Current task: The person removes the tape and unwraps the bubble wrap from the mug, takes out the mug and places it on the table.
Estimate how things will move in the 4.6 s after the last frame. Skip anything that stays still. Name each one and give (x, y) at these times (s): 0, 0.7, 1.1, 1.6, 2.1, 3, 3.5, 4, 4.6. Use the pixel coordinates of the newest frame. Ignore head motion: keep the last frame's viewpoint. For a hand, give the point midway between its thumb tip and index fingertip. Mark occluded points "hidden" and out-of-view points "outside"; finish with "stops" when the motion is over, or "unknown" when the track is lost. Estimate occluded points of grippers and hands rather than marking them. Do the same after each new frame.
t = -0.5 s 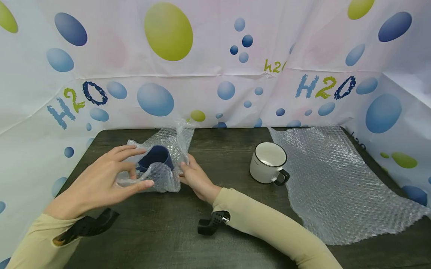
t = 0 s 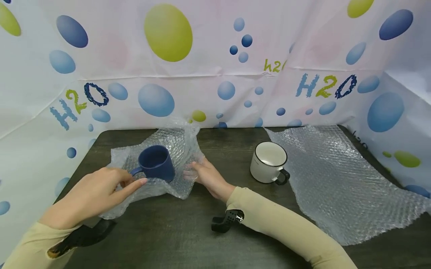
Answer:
clear bubble wrap sheet: (155, 172) (148, 180) (145, 183) stops
left hand: (136, 190) (122, 216) (106, 220) (102, 203) (136, 166) (139, 175) (140, 179) (143, 174) (142, 168)
right hand: (193, 159) (204, 158) (204, 159) (212, 152) (219, 142) (244, 140) (273, 125) (292, 124) (303, 133)

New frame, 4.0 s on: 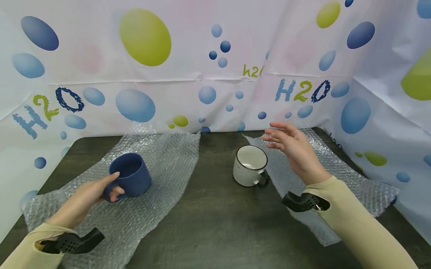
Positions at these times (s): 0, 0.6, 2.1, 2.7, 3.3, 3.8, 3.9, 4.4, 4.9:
blue mug: (131, 174) (131, 174) (179, 159) (203, 162) (208, 165) (203, 165) (203, 165) (200, 165) hidden
left hand: (120, 183) (120, 177) (169, 169) (194, 171) (199, 173) (195, 172) stops
right hand: (270, 127) (281, 136) (279, 139) (278, 139) (276, 142) (271, 145) stops

